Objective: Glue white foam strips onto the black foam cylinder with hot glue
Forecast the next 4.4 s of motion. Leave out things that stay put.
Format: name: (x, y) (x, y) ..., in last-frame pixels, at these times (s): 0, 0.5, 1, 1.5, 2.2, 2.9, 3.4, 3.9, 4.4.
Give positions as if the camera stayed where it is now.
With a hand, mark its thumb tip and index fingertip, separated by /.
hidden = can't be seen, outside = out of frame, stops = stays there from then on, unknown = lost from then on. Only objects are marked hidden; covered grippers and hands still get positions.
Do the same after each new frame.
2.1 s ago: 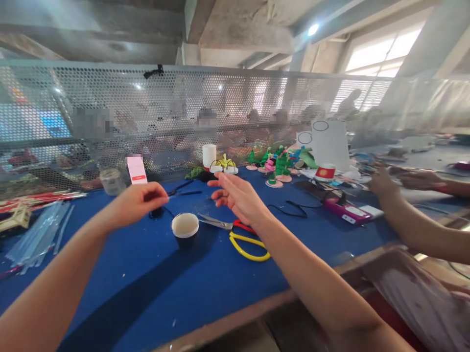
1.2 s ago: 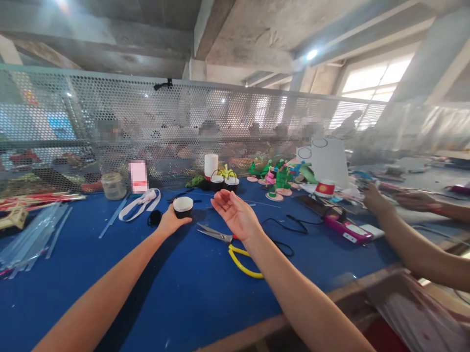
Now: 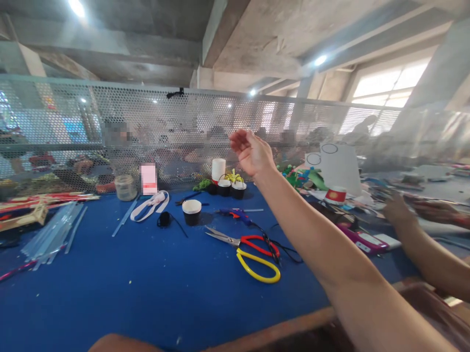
thin silver wire: hidden hidden hidden (195, 253) (204, 275) (203, 275) (203, 278) (201, 279) (202, 282)
right hand: (248, 129)/(241, 132) (246, 141)/(241, 142) (220, 201)/(217, 203) (210, 206)/(210, 209) (194, 229)/(196, 233) (192, 237)/(192, 241) (190, 239)/(195, 242) stops

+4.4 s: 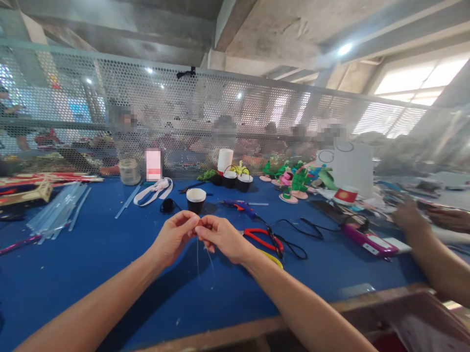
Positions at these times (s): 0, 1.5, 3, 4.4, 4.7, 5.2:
thin silver wire: (204, 269) (204, 262) (193, 233) (185, 219) (187, 218) (204, 200)
left hand: (202, 217)/(197, 223) (201, 218)/(198, 222) (186, 203)/(180, 206) (171, 191)/(165, 195) (173, 193)/(168, 196) (213, 239)/(209, 242)
right hand: (194, 228)/(198, 232) (195, 226)/(197, 231) (191, 234)/(191, 242) (194, 231)/(195, 241) (196, 229)/(198, 238) (210, 212)/(209, 221)

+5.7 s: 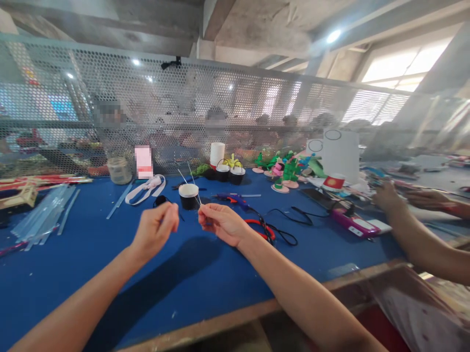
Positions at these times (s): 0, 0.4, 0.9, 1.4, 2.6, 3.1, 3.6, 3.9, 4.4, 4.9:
thin silver wire: (195, 190) (191, 196) (196, 218) (194, 219) (193, 221) (188, 216) (182, 215) (180, 211) (186, 200) (181, 203)
blue-handled pliers: (184, 184) (184, 184) (184, 184) (184, 184) (184, 184) (184, 184) (184, 184) (192, 172) (212, 192) (198, 201)
left hand: (175, 208)/(174, 229) (173, 207)/(180, 193) (191, 223)/(195, 222) (193, 223)/(194, 228) (193, 224)/(192, 231) (188, 218)/(186, 224) (176, 217)/(180, 224) (175, 214)/(178, 221) (186, 205)/(187, 212) (182, 209)/(183, 217)
right hand: (200, 205)/(201, 214) (198, 210)/(199, 218) (196, 212)/(198, 227) (193, 218)/(196, 221) (192, 219)/(194, 225) (205, 176)/(199, 185) (185, 187)/(185, 184) (194, 169)/(195, 170) (218, 190)/(231, 210) (193, 208)/(192, 205)

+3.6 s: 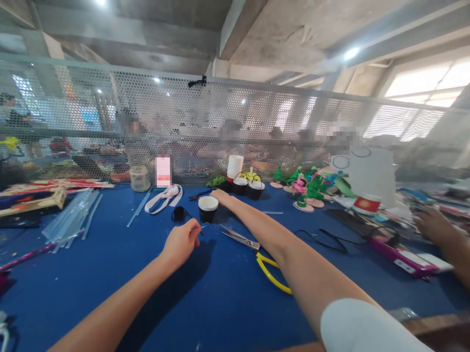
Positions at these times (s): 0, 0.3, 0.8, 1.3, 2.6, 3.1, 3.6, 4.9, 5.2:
thin silver wire: (203, 227) (202, 222) (212, 212) (207, 215) (216, 225) (212, 221) (216, 224) (216, 232) (216, 228)
blue-handled pliers: (201, 196) (214, 183) (258, 210) (238, 218) (230, 230) (228, 227) (230, 230) (230, 237) (230, 232)
left hand: (198, 228)/(201, 236) (198, 226)/(200, 233) (213, 218)/(212, 225) (208, 221)/(209, 230) (219, 227)/(219, 238) (215, 225)/(217, 229) (218, 229)/(215, 229) (220, 238)/(213, 251) (222, 232)/(218, 245)
right hand: (203, 197)/(203, 194) (214, 179)/(214, 180) (253, 205)/(266, 228) (225, 223)/(222, 219) (228, 237)/(222, 225) (228, 236)/(223, 224) (227, 238)/(222, 225) stops

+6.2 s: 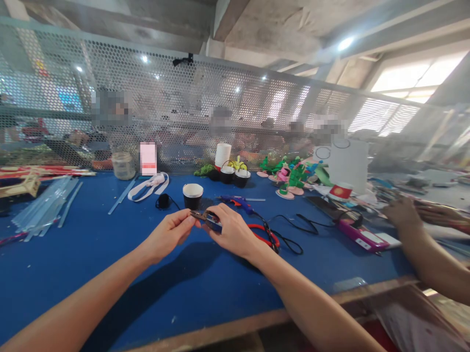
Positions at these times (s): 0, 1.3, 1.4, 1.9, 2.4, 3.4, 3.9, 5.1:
thin silver wire: (192, 214) (192, 214) (192, 214) (190, 216) (191, 217) (191, 213) (191, 213) (169, 248)
right hand: (207, 226)/(204, 215) (205, 226)/(203, 217) (204, 227)/(203, 216) (204, 227)/(204, 219) (207, 228)/(204, 219) (204, 225)/(205, 220) (202, 227)/(205, 214) (203, 229)/(204, 227)

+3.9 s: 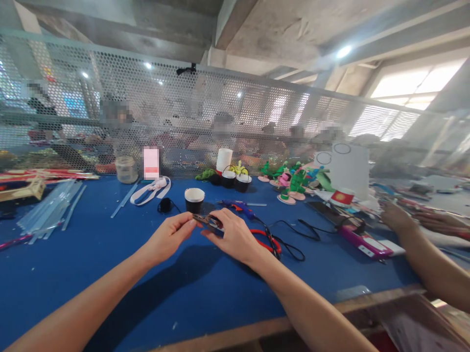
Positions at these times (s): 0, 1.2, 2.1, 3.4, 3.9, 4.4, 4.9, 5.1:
thin silver wire: (193, 217) (172, 252) (181, 223) (194, 204) (177, 226) (196, 226) (184, 227) (168, 243)
blue-handled pliers: (209, 223) (213, 225) (210, 209) (210, 212) (212, 213) (214, 214) (216, 216) (216, 219)
left hand: (199, 221)/(198, 231) (194, 226)/(192, 230) (193, 210)/(192, 209) (199, 208)/(194, 211) (193, 204)/(190, 210) (204, 212)/(199, 219) (194, 209)/(199, 217) (205, 216)/(203, 229)
right hand: (204, 231)/(207, 219) (205, 233)/(206, 231) (203, 217)/(204, 212) (205, 218)/(207, 213) (204, 217)/(207, 212) (205, 218)/(206, 219) (206, 220)/(207, 222) (205, 224)/(207, 226)

